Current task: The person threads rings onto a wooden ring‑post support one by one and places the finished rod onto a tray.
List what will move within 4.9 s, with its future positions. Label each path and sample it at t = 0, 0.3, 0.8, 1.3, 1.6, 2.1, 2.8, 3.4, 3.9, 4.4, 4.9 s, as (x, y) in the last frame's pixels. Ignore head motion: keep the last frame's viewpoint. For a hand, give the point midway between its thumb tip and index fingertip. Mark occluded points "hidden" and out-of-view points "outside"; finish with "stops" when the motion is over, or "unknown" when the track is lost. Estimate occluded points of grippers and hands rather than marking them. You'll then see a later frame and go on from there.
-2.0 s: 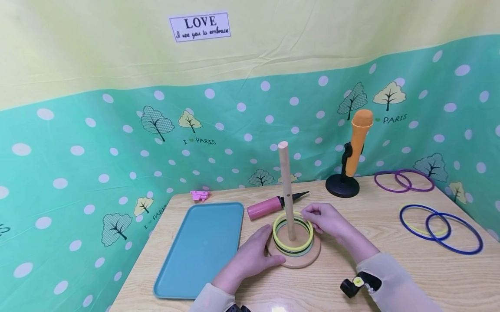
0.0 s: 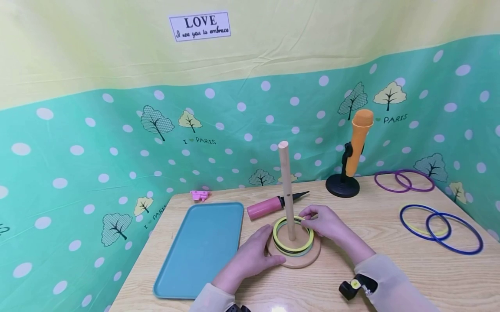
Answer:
blue plastic ring: (454, 233) (454, 233) (454, 233) (454, 233) (454, 233) (454, 233) (454, 233) (453, 234) (447, 234) (430, 231) (413, 227)
blue plastic ring: (425, 223) (425, 223) (425, 223) (425, 223) (425, 223) (425, 223) (425, 223) (425, 223) (415, 226) (400, 226) (385, 225)
thin yellow plastic ring: (425, 221) (425, 221) (425, 221) (425, 221) (425, 221) (425, 221) (425, 221) (425, 221) (412, 218) (398, 214) (384, 211)
right hand: (299, 222) (299, 221) (313, 210) (342, 204) (361, 201) (398, 201) (444, 209) (447, 223) (437, 223) unknown

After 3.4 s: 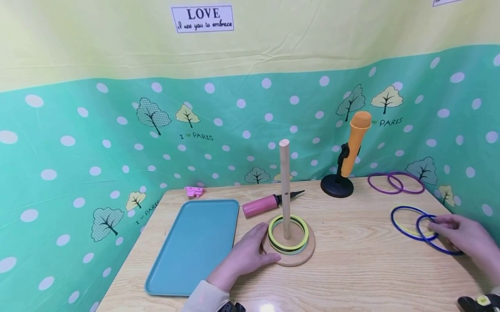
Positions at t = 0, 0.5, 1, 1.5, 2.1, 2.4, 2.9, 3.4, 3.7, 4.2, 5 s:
blue plastic ring: (442, 235) (437, 235) (421, 231) (405, 228) (402, 227) (400, 224) (400, 212) (385, 193) (373, 184) (358, 171) (334, 154)
blue plastic ring: (415, 224) (407, 226) (393, 226) (379, 226) (375, 227) stops
thin yellow plastic ring: (415, 221) (404, 218) (392, 215) (378, 212) stops

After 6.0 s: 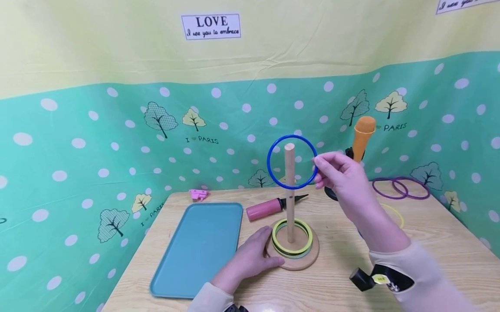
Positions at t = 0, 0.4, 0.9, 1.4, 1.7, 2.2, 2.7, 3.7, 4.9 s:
blue plastic ring: (292, 162) (290, 171) (289, 185) (292, 195) (292, 202) (293, 210) (293, 219) (292, 233) (290, 240)
right hand: (312, 161) (309, 170) (308, 184) (309, 194) (310, 200) (308, 206) (306, 213) (304, 223) (302, 227)

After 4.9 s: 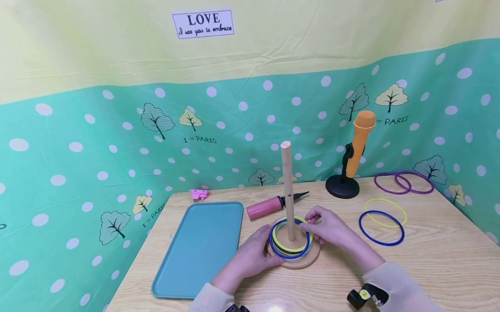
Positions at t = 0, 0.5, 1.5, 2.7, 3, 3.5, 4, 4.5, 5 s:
right hand: (302, 225) (300, 224) (303, 222) (300, 220) (304, 216) (339, 210) (371, 204) (392, 206) (396, 212)

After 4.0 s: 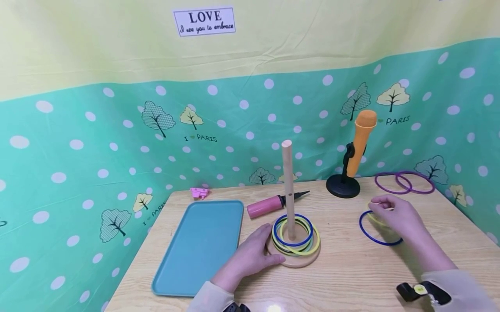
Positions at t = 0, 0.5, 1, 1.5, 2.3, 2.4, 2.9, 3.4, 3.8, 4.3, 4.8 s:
blue plastic ring: (382, 227) (382, 227) (382, 227) (382, 228) (386, 230) (385, 229) (384, 225) (381, 216) (378, 207) (369, 194) (357, 183)
right hand: (372, 203) (393, 206) (397, 212) (392, 217) (394, 219) (394, 218) (395, 216) (392, 209) (388, 198) (379, 184) (372, 171)

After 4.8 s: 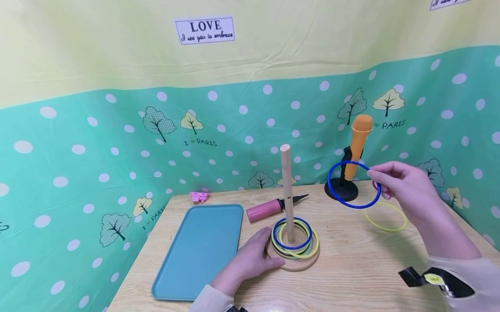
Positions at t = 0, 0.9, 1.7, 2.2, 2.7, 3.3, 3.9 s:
blue plastic ring: (354, 185) (331, 168) (298, 160) (289, 172) (288, 186) (289, 202) (294, 214)
right hand: (368, 174) (345, 154) (314, 148) (303, 160) (301, 173) (302, 189) (303, 201)

